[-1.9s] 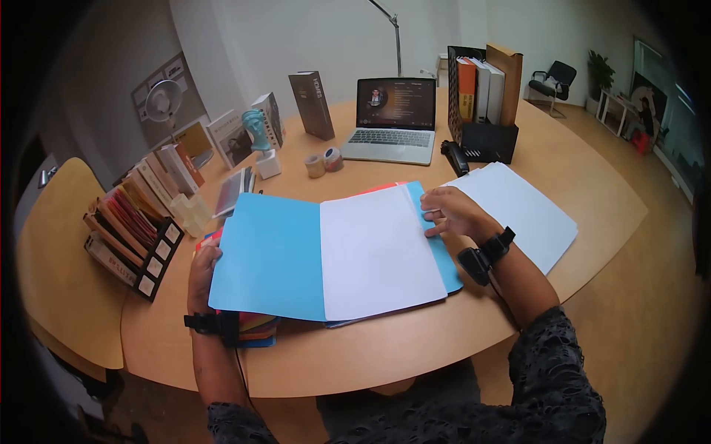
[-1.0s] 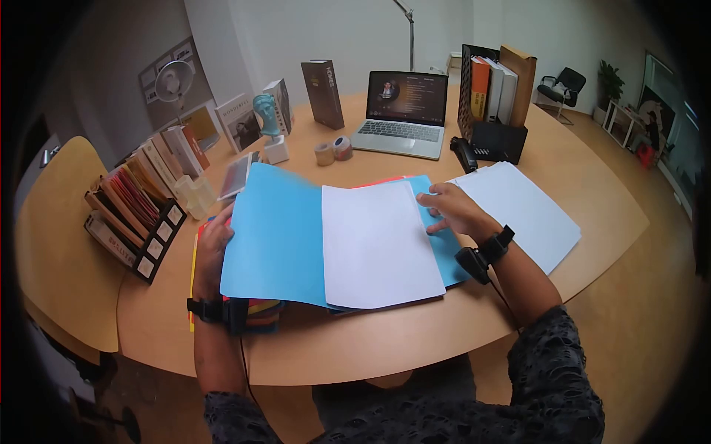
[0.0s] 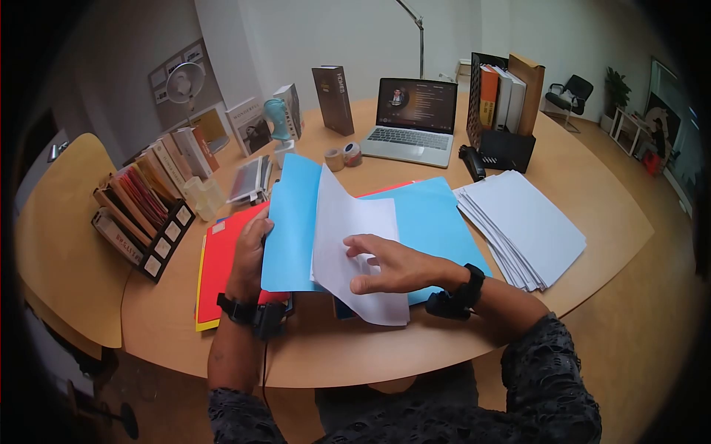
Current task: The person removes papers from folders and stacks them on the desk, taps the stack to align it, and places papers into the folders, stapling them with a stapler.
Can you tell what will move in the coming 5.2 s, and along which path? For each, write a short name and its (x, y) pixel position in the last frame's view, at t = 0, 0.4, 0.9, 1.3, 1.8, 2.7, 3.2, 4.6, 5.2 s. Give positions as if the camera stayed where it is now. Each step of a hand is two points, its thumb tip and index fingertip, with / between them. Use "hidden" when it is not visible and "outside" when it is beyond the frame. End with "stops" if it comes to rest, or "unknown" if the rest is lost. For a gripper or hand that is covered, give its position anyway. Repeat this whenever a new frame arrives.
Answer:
blue folder: (302, 231) (316, 232) (330, 235) (355, 243) (338, 253) (369, 260) (364, 257) (247, 295) (247, 295)
bundle of white papers: (358, 239) (365, 238) (378, 242) (405, 245) (568, 128) (531, 214) stops
red folder: (387, 189) (387, 189) (387, 189) (387, 189) (387, 189) (387, 189) (387, 189) (387, 189) (399, 238)
left hand: (272, 221)/(289, 203) (287, 225)/(301, 207) (296, 225)/(308, 207) (270, 229)/(287, 207) (224, 222)/(247, 208) (317, 257)/(301, 231) (345, 311)/(330, 267) (206, 245)/(205, 236) (348, 255)/(345, 249)
right hand: (352, 290)/(351, 247) (323, 310)/(341, 241) (348, 281)/(340, 260) (423, 238)/(408, 243) (589, 181)/(584, 168) (522, 246)/(511, 217) (411, 224)/(420, 217) (453, 207)/(453, 209) (455, 192)/(442, 194)

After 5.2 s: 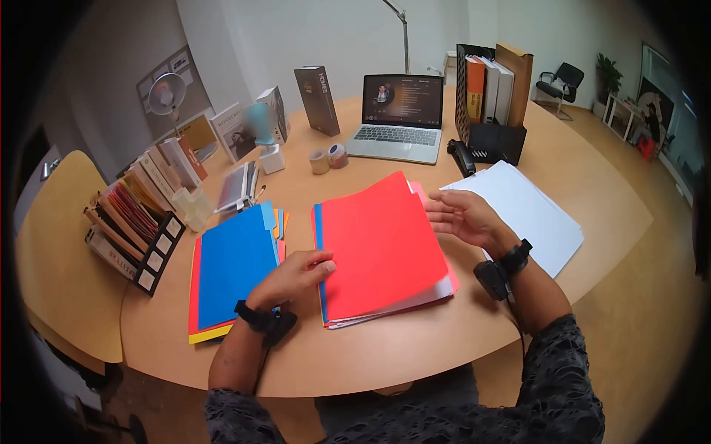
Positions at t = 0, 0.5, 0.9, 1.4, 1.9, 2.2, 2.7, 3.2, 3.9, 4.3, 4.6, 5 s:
red folder: (380, 246) (303, 262) (294, 263) (297, 263) (305, 267) (303, 267) (306, 267) (316, 263) (363, 253) (367, 259) (352, 250) (243, 252)
bundle of white papers: (411, 302) (411, 302) (411, 302) (381, 252) (402, 235) (410, 224) (487, 169) (522, 213) (527, 217) stops
left hand: (332, 264)/(330, 256) (223, 181)/(245, 165) (231, 209)/(242, 216) (228, 201)/(235, 226) (224, 218)/(227, 237) (224, 216)/(225, 236) (224, 223)/(226, 238) (217, 227)/(222, 235) (321, 246)/(311, 229) (328, 260)/(310, 225) (295, 231)/(294, 222) (192, 246)/(196, 247)
right hand: (441, 193)/(428, 195) (310, 246)/(282, 232) (427, 202)/(433, 206) (419, 238)/(432, 221) (441, 220)/(438, 214) (452, 207)/(445, 203) (531, 151)/(519, 143) (554, 195)/(551, 193) (442, 178)/(439, 173) (427, 213)/(424, 209) stops

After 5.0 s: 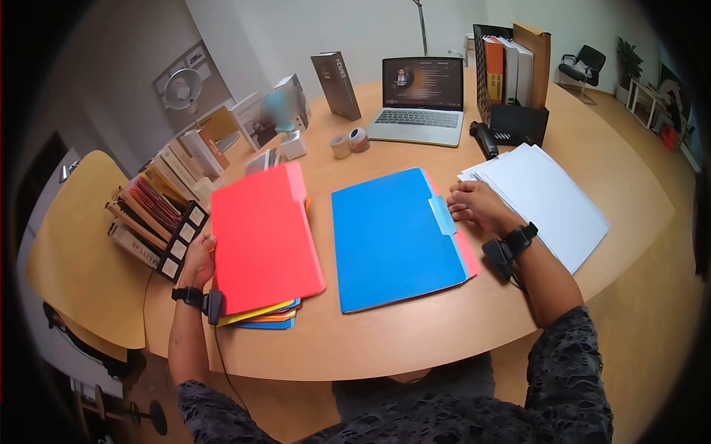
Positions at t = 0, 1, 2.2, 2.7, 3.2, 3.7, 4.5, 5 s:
red folder: (263, 238) (260, 315) stops
blue folder: (394, 239) (394, 239) (326, 255) (336, 247) (338, 249) (331, 252) (328, 258) (385, 248)
bundle of white papers: hidden hidden (389, 252) (389, 252) (399, 239) (402, 238) (550, 196) (547, 202)
left hand: (213, 233)/(217, 234) (364, 233)/(363, 223) (258, 197)/(267, 179) (249, 210)/(254, 210) (255, 212)/(256, 220) (253, 208)/(258, 215) (245, 193)/(253, 204) (327, 197)/(332, 191)
right hand: (452, 196)/(450, 194) (454, 192)/(450, 192) (327, 219)/(315, 220) (457, 170)/(454, 174) (442, 183)/(443, 187) (441, 209)/(442, 203) (576, 166)/(569, 164) (552, 139)/(549, 133)

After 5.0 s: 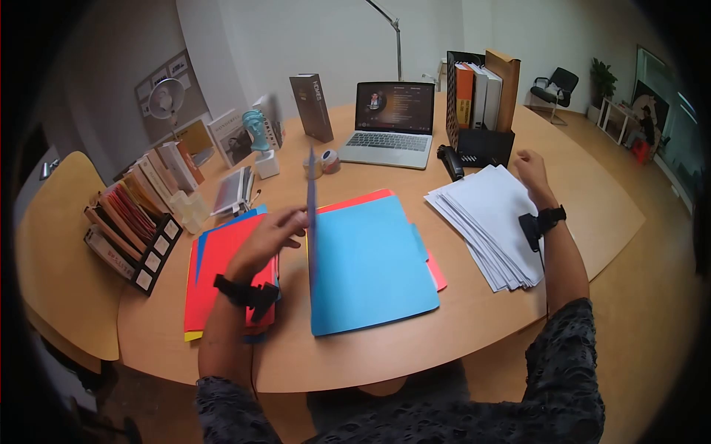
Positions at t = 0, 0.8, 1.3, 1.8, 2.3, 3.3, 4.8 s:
blue folder: (355, 262) (371, 262) (297, 223) (220, 255) (186, 300) stops
red folder: (433, 269) (433, 269) (433, 269) (433, 269) (433, 269) (295, 262) (283, 265)
bundle of white papers: hidden hidden hidden hidden hidden (363, 275) (359, 260)
left hand: (302, 215)/(306, 209) (328, 258)/(306, 227) (236, 232)/(242, 226) (175, 252)/(184, 250) (204, 237)/(201, 231) (217, 188)/(248, 195) (228, 208)/(230, 207)
right hand: (515, 160)/(513, 154) (416, 213)/(416, 207) (420, 217)/(421, 214) (420, 214)/(418, 211) (419, 211)/(417, 208) (313, 246)/(286, 241) (392, 213)/(399, 218)

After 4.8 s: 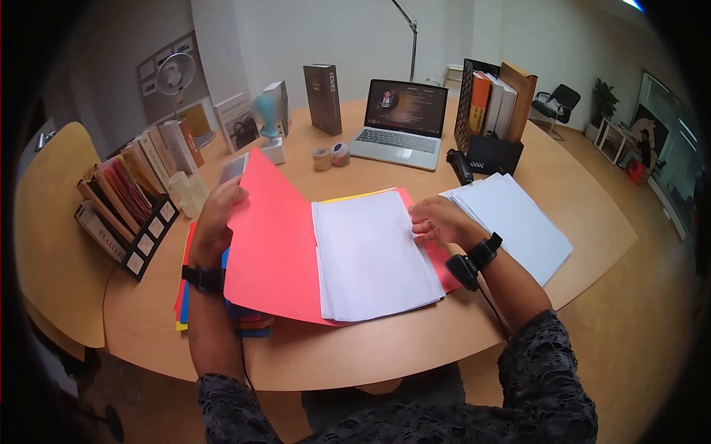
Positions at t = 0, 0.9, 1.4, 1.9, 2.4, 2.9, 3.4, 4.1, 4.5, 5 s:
red folder: (304, 255) (302, 256) (290, 257) (283, 258) (292, 260) (310, 263) (330, 259) (343, 258) (402, 247) (391, 257)
bundle of white papers: (373, 255) (369, 255) (352, 255) (347, 252) (355, 244) (360, 245) (519, 128) (516, 222) stops
left hand: (244, 190)/(247, 189) (246, 192)/(260, 180) (247, 193)/(257, 186) (247, 194)/(260, 183) (253, 195)/(262, 188) (249, 195)/(254, 193) (239, 194)/(248, 192) (259, 171)/(274, 172) (366, 232)/(367, 218) (357, 263)/(354, 251)
right hand: (409, 210)/(416, 217) (408, 212)/(411, 219) (381, 238)/(393, 222) (365, 271)/(370, 242) (323, 317)/(327, 267) (362, 259)/(348, 257) (592, 149)/(581, 132) (534, 268)/(530, 249) (471, 211)/(461, 214) (426, 217)/(428, 218)

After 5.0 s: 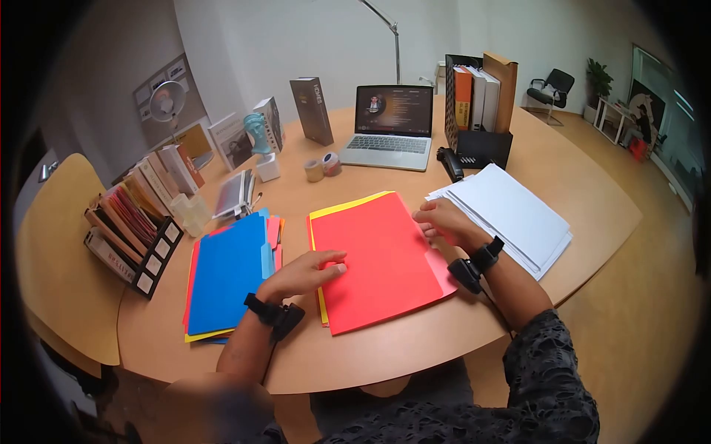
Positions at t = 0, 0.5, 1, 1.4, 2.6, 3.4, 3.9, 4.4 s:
red folder: (378, 261) (358, 228) (234, 267) (245, 316) stops
yellow folder: (344, 205) (344, 205) (344, 205) (344, 205) (292, 263) stops
left hand: (344, 268)/(344, 257) (309, 233)/(308, 220) (188, 265)/(195, 257) (235, 252)/(235, 246) (239, 215)/(244, 184) (240, 230)/(251, 198) stops
right hand: (413, 218)/(416, 219) (402, 192)/(395, 195) (426, 194)/(420, 200) (423, 200)/(421, 210) (304, 258)/(290, 246) (411, 215)/(411, 218) (399, 224)/(404, 230) (400, 221)/(405, 227)

